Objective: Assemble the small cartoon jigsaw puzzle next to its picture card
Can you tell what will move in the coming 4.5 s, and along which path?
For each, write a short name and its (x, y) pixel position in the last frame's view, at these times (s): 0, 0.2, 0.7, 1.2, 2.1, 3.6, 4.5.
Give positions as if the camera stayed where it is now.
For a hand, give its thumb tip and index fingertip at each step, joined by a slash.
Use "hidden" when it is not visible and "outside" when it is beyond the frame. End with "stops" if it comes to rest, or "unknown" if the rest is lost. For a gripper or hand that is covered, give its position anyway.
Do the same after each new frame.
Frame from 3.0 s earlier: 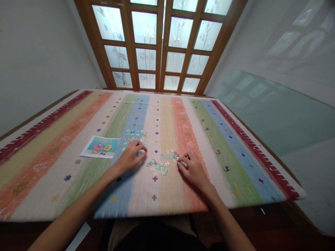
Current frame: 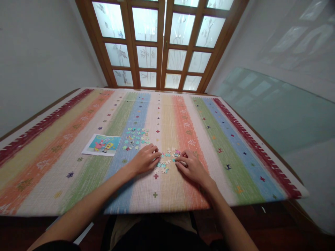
left hand: (159, 157)/(161, 158) (163, 162)/(162, 163) (164, 160)/(162, 164) (165, 159)/(164, 159) (158, 154)/(158, 156) (162, 162)/(161, 165) (167, 162)/(168, 162)
right hand: (178, 162)/(174, 163) (179, 160)/(176, 159) (180, 159)/(178, 158) (179, 157)/(175, 156) (174, 154)/(175, 156) (183, 160)/(183, 162) (178, 162)/(174, 160)

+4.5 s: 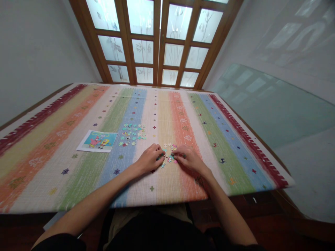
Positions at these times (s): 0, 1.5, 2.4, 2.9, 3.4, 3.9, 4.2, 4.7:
left hand: (164, 157)/(165, 157) (139, 141)/(139, 141) (178, 164)/(177, 163) (179, 164)/(178, 164) (165, 156)/(166, 159) (157, 161)/(157, 160) (155, 162)/(154, 162) (159, 162)/(158, 162)
right hand: (174, 157)/(171, 155) (183, 158)/(181, 158) (183, 162)/(185, 165) (187, 164)/(189, 168) (186, 161)/(183, 156) (176, 164)/(174, 162) (176, 162)/(176, 165) (165, 160)/(164, 163)

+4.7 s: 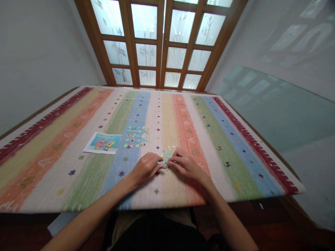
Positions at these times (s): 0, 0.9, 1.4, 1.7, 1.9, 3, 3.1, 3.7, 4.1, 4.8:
left hand: (164, 165)/(163, 164) (160, 161)/(160, 163) (150, 148)/(149, 151) (150, 146)/(147, 149) (149, 145)/(146, 149) (154, 168)/(155, 160) (154, 167)/(155, 161) (151, 166)/(152, 160) (149, 164)/(148, 166) (147, 162)/(147, 164)
right hand: (170, 163)/(168, 165) (166, 160)/(163, 161) (173, 156)/(170, 157) (173, 156)/(171, 158) (174, 156)/(171, 158) (187, 160)/(184, 159) (187, 159)/(184, 159) (188, 156)/(186, 157) stops

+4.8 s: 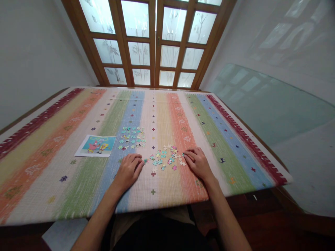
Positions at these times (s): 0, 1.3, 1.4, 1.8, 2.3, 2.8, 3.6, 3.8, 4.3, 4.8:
left hand: (143, 163)/(143, 164) (151, 166)/(154, 161) (153, 165)/(156, 160) (155, 163)/(156, 164) (154, 162)/(154, 163) (117, 153)/(117, 154) (114, 151)/(114, 153) (115, 154)/(115, 155) (115, 152)/(115, 154) (144, 171)/(146, 164)
right hand: (185, 155)/(182, 155) (181, 158)/(178, 153) (181, 158)/(178, 153) (181, 158)/(178, 153) (181, 158)/(178, 154) (181, 158)/(179, 154) (181, 159)/(179, 154) (181, 158)/(179, 154) (181, 158)/(178, 154) (175, 166)/(176, 148)

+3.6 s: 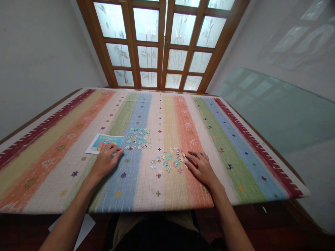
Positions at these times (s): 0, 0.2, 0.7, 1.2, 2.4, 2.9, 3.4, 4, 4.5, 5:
left hand: (122, 150)/(122, 153) (123, 153)/(123, 154) (123, 151)/(123, 153) (150, 172)/(152, 165) (170, 152)/(169, 150) (170, 148)/(169, 149) (178, 157)/(177, 156) (182, 161)/(181, 161) (179, 155)/(181, 158) (165, 153)/(171, 154)
right hand: (187, 162)/(185, 157) (187, 162)/(185, 157) (187, 162)/(184, 157) (181, 169)/(182, 151) (176, 145)/(176, 146) (184, 158)/(183, 155) (187, 166)/(185, 164) (187, 157)/(188, 160) (188, 167)/(189, 168) (186, 161)/(185, 161)

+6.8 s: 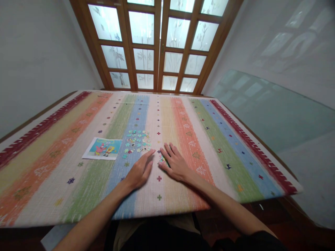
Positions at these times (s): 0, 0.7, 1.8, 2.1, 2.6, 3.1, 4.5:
pile of loose colorful puzzle pieces: (162, 158) (164, 157) (196, 138) stops
left hand: (152, 163)/(155, 151) (154, 166)/(159, 154) (155, 168)/(161, 159) (154, 167)/(159, 159) (149, 162)/(153, 158) (149, 162)/(152, 157) (141, 163)/(146, 160)
right hand: (158, 165)/(159, 150) (163, 166)/(156, 156) (211, 128)/(204, 120) (187, 155)/(180, 146) (178, 181)/(171, 166) (188, 154)/(187, 142) (183, 159)/(188, 170)

